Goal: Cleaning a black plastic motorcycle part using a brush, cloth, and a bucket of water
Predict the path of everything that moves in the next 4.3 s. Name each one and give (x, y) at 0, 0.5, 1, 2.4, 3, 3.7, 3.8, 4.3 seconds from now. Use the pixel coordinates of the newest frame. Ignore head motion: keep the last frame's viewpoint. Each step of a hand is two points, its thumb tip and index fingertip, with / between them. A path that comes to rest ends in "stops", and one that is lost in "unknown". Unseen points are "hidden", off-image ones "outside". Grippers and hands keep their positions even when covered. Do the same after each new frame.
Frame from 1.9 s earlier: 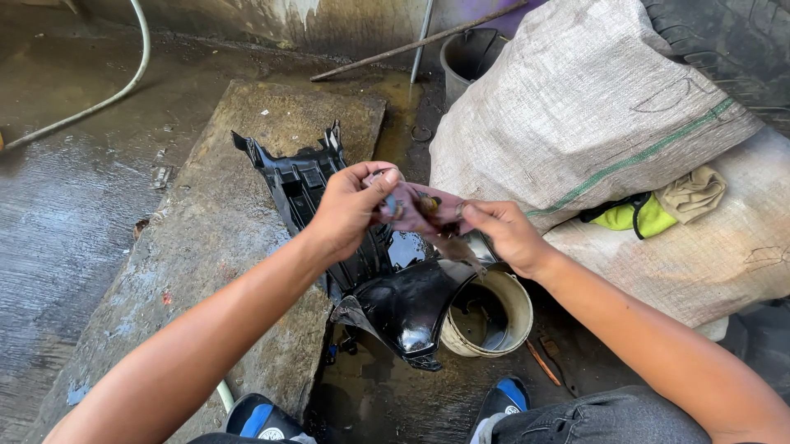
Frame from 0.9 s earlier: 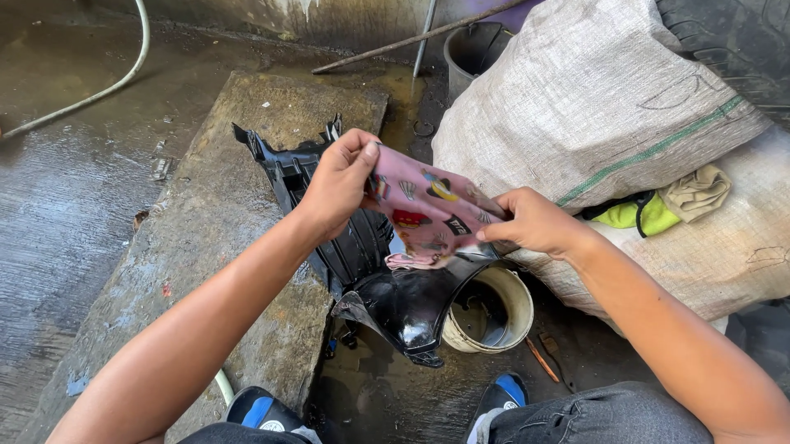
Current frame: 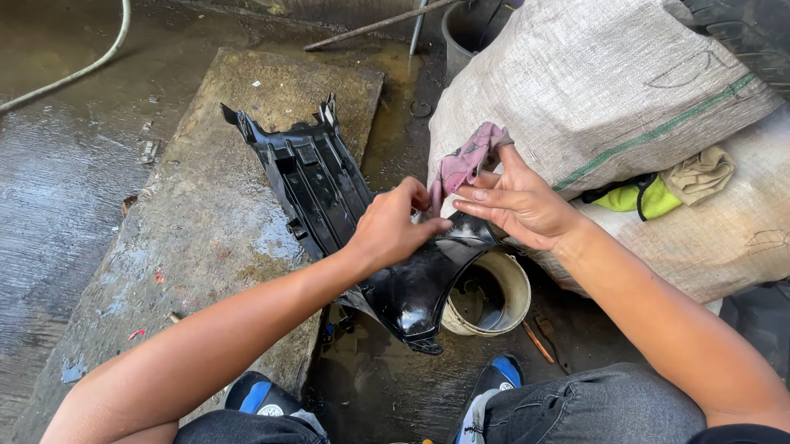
pink patterned cloth: (467, 166) (443, 192) (442, 225) (429, 227) (461, 219) (517, 194) (518, 194) (478, 176)
left hand: (443, 227)/(423, 205) (427, 177)/(421, 172) (436, 187)/(425, 181) (403, 208)/(404, 200) (443, 243)/(441, 221) (456, 238)/(434, 225) (442, 225)/(433, 220) (417, 192)/(422, 192)
right hand: (477, 196)/(485, 134) (467, 193)/(472, 154) (460, 213)/(461, 207) (457, 208)/(446, 185) (474, 192)/(462, 193) (541, 142)/(534, 131) (546, 137)/(538, 130) (533, 134)/(530, 135)

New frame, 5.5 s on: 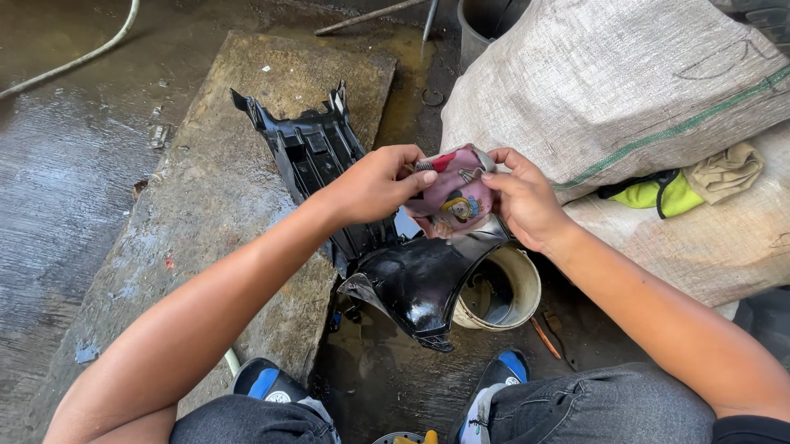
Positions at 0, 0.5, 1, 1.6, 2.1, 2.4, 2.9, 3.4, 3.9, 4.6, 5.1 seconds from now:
pink patterned cloth: (453, 194) (450, 207) (450, 223) (460, 191) (464, 182) (463, 191) (457, 226) (457, 206) (456, 199) (458, 187) (461, 194)
left hand: (429, 179)/(426, 184) (438, 215)/(431, 170) (436, 221)/(428, 218) (438, 204)/(435, 183) (433, 195)/(429, 199) (413, 188)/(420, 181) (457, 208)/(441, 187) (447, 186)/(435, 190) (441, 198)/(430, 188) (437, 181)/(426, 184) (441, 215)/(442, 218)
right hand: (485, 174)/(484, 157) (435, 237)/(442, 188) (458, 221)/(452, 216) (473, 185)/(480, 176) (481, 179)/(492, 168) (484, 185)/(490, 170) (462, 236)/(454, 219) (455, 217)/(457, 201) (458, 189)/(462, 184) (471, 176)/(472, 174) (470, 196)/(471, 178)

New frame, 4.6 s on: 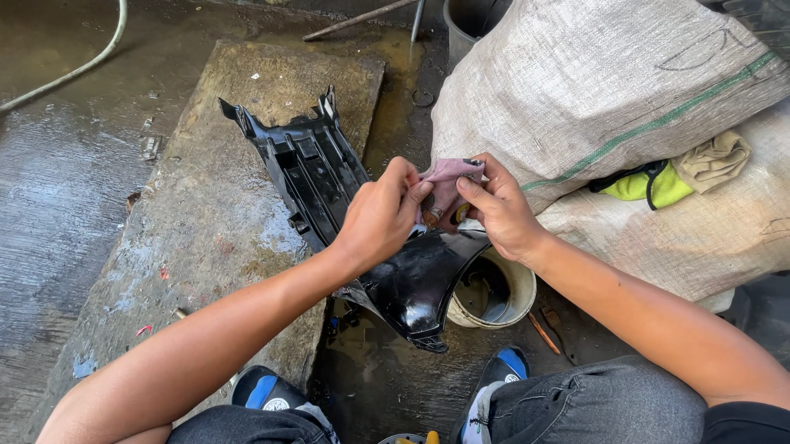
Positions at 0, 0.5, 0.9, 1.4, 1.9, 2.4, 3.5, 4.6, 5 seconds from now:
pink patterned cloth: (446, 189) (449, 196) (430, 226) (442, 211) (502, 195) (550, 183) (473, 287) (366, 197) (343, 148)
black plastic motorcycle panel: (336, 217) (336, 217) (336, 217) (336, 217) (336, 217) (371, 234) (358, 221) (334, 207) (323, 220)
left hand: (424, 185)/(413, 188) (430, 218)/(433, 221) (414, 196)/(419, 185) (427, 194)/(415, 177) (464, 198)/(437, 195) (455, 248)/(447, 226) (335, 205)/(333, 180) (317, 214)/(316, 169) (315, 216)/(314, 168)
right hand: (458, 177)/(460, 175) (459, 197)/(459, 179) (440, 229)/(434, 235) (453, 214)/(446, 159) (509, 168)/(494, 143) (558, 175)/(549, 146) (471, 320)/(466, 288) (353, 204)/(370, 187) (336, 168)/(352, 139)

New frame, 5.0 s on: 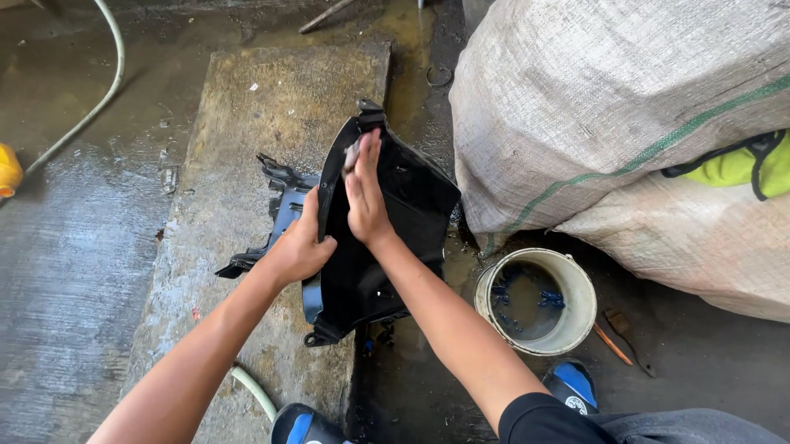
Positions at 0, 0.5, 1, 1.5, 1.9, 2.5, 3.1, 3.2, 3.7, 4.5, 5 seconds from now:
pink patterned cloth: (354, 153) (359, 145) (382, 123) (403, 149) (357, 172) (332, 239) (325, 288) (345, 295) (362, 305) (411, 281) (323, 318)
black plastic motorcycle panel: (346, 241) (345, 245) (349, 249) (353, 242) (349, 248) (342, 209) (325, 239) (320, 244) (324, 247) (336, 242) (327, 251)
left hand: (334, 240)/(325, 182) (327, 249)/(318, 191) (332, 252)/(317, 200) (326, 257)/(310, 207) (319, 257)/(305, 209) (308, 220)/(303, 206) (306, 220)/(302, 225) (306, 220)/(303, 225) (311, 218)/(300, 222) (310, 215)/(307, 222) (316, 212)/(312, 218)
right hand: (350, 177)/(363, 140) (352, 156)/(378, 120) (379, 132)/(400, 110) (398, 156)/(418, 135) (355, 189)/(370, 157) (337, 258)/(337, 226) (337, 300)/(324, 273) (352, 308)/(339, 286) (365, 319)/(362, 294) (408, 291)/(407, 272) (328, 328)/(324, 321)

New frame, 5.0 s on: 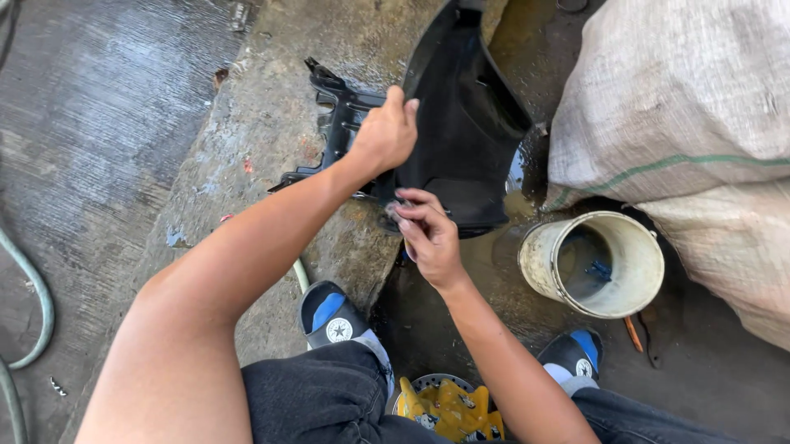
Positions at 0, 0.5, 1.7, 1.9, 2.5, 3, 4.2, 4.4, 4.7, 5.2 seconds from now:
pink patterned cloth: (396, 211) (398, 213) (403, 183) (432, 162) (437, 167) (436, 161) (483, 73) (493, 79) (467, 102) (435, 59)
black plastic motorcycle panel: (434, 142) (439, 138) (440, 127) (443, 122) (450, 118) (440, 118) (434, 125) (433, 126) (428, 127) (424, 157)
left hand: (412, 99)/(402, 106) (415, 100)/(405, 110) (414, 98)/(404, 105) (414, 98)/(405, 105) (411, 114)/(391, 98) (406, 119)/(387, 102) (413, 121)/(397, 103) (411, 121)/(397, 105) stops
right hand: (398, 223)/(396, 214) (403, 221)/(398, 214) (417, 189)/(420, 158) (422, 175)/(433, 143) (442, 179)/(445, 142) (443, 175)/(447, 139) (482, 88)/(477, 71) (490, 89)/(484, 80) (473, 114)/(466, 92) (420, 91)/(436, 45)

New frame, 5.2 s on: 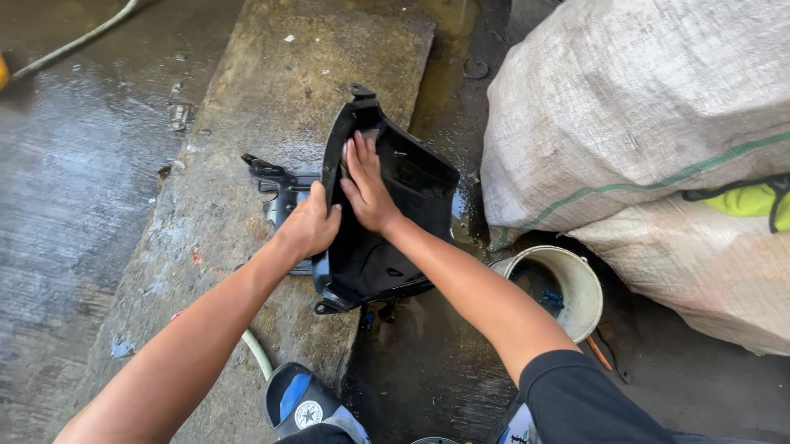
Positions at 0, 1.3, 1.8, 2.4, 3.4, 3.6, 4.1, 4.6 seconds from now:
pink patterned cloth: (351, 150) (333, 165) (383, 262) (356, 278) (483, 177) (515, 161) (527, 141) (508, 191)
black plastic motorcycle panel: (360, 232) (353, 231) (365, 208) (365, 200) (385, 244) (388, 244) (394, 243) (393, 272)
left hand: (339, 207)/(323, 195) (338, 186)/(336, 190) (339, 197)/(327, 194) (339, 190)/(326, 188) (398, 185)/(399, 190) (413, 164)/(401, 176) (427, 132)/(414, 152) (433, 193)/(424, 189)
right hand: (343, 178)/(349, 139) (345, 177)/(331, 161) (386, 272)/(380, 260) (327, 316)/(356, 267) (497, 110)/(492, 123) (521, 94)/(521, 114) (540, 84)/(539, 75) (510, 151)/(508, 165)

